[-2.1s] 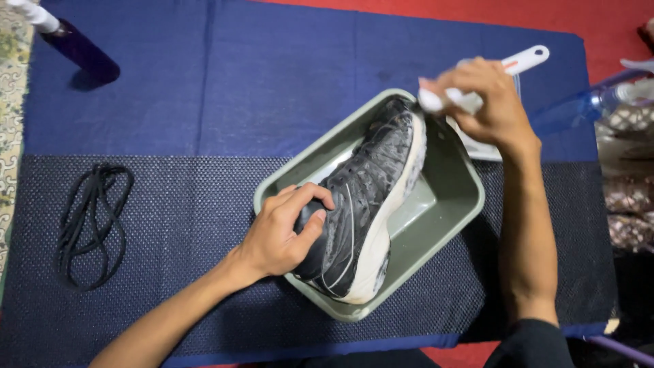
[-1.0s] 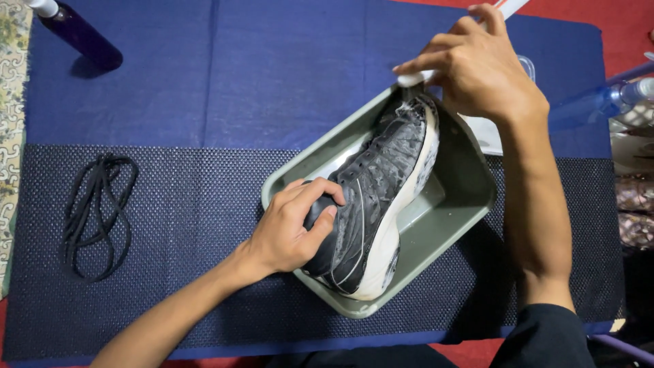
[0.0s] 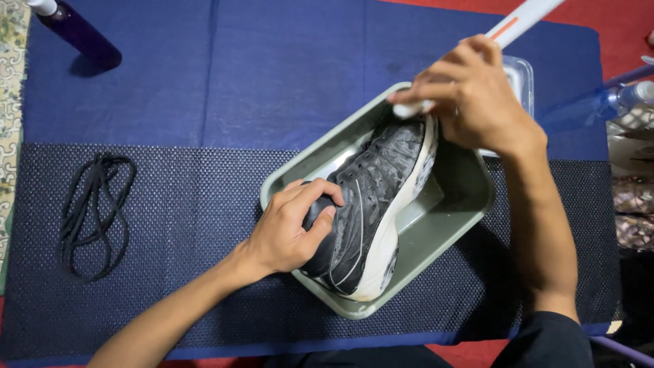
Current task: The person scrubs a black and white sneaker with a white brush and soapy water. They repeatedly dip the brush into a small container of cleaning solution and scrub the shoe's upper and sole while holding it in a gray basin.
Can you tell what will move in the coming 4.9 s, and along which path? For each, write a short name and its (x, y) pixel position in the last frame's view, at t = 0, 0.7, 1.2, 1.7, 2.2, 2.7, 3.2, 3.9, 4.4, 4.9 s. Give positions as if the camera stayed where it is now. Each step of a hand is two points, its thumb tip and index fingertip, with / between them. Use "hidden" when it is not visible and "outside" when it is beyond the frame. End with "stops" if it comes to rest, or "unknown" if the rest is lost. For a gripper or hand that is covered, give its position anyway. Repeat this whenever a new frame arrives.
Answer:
white scrub brush: (478, 53) (479, 53) (515, 57) (478, 44) (464, 43) (462, 46) (489, 52) (503, 83) (515, 66) (496, 61)
right hand: (431, 100)/(395, 98) (423, 108)/(390, 101) (450, 95)/(421, 88) (441, 85)/(398, 78) (428, 88)/(395, 76) (436, 97)/(394, 98) (436, 94)/(403, 82) (448, 101)/(429, 74) (461, 97)/(443, 92) (444, 93)/(449, 100)

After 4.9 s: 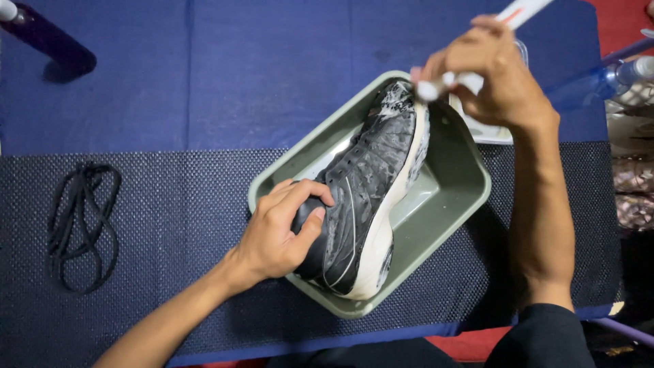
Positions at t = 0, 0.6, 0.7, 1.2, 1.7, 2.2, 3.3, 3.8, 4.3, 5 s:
white scrub brush: (486, 43) (586, 115) (578, 128) (523, 125) (512, 114) (511, 116) (509, 110) (620, 84) (637, 87) (530, 107)
left hand: (319, 212)/(329, 203) (318, 211)/(327, 202) (317, 210)/(327, 203) (317, 211)/(327, 202) (317, 212)/(327, 203) (316, 212)/(326, 204) (316, 212)/(326, 203) (317, 211)/(326, 204) (318, 210)/(328, 202) (343, 222)/(332, 183)
right hand: (434, 79)/(439, 86) (501, 107)/(532, 66) (493, 115)/(521, 92) (508, 133)/(509, 113) (501, 109)/(494, 102) (496, 109)/(497, 105) (493, 104)/(494, 99) (593, 72)/(595, 52) (628, 79)/(649, 46) (529, 113)/(528, 96)

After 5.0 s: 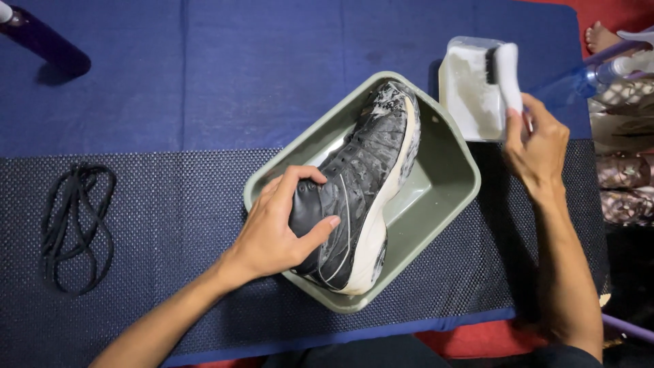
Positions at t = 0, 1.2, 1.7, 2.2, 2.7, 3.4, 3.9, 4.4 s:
white scrub brush: (516, 107) (513, 119) (510, 120) (497, 98) (510, 131) (497, 171) (498, 155) (483, 148)
black and white sneaker: (357, 190) (344, 186) (333, 176) (331, 185) (333, 198) (325, 250) stops
gray plastic basin: (362, 191) (352, 188) (345, 179) (344, 190) (344, 198) (337, 255) stops
left hand: (335, 222)/(323, 184) (310, 196)/(292, 179) (299, 170)/(290, 148) (300, 177)/(289, 147) (300, 192)/(295, 154) (288, 263)/(293, 224) (270, 269)/(300, 223) (314, 210)/(322, 219)
right hand: (515, 113)/(514, 96) (511, 117)/(507, 103) (493, 127)/(511, 90) (465, 129)/(447, 111) (476, 164)/(452, 160) (457, 212)/(440, 208) (457, 203)/(438, 194) (449, 183)/(436, 181)

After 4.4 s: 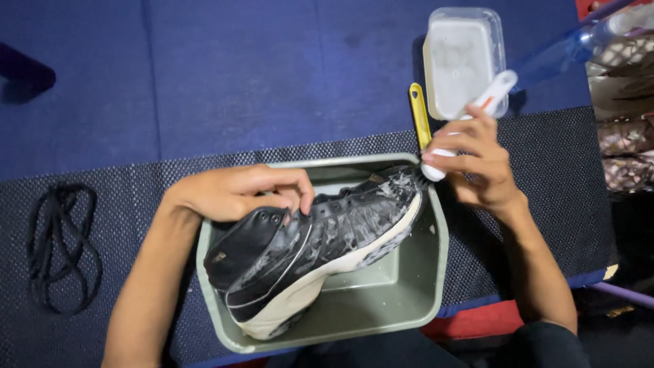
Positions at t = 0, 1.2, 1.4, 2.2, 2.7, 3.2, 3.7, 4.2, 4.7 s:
left hand: (295, 206)/(306, 214) (282, 228)/(306, 217) (284, 228)/(304, 217) (279, 227)/(303, 215) (282, 224)/(302, 214) (281, 226)/(301, 213) stops
right hand: (438, 165)/(424, 164) (409, 171)/(394, 155) (415, 161)/(396, 147) (421, 174)/(410, 179) (433, 165)/(416, 173) (426, 162)/(423, 170) (429, 183)/(456, 183) (430, 180)/(443, 176) (431, 194)/(449, 192)

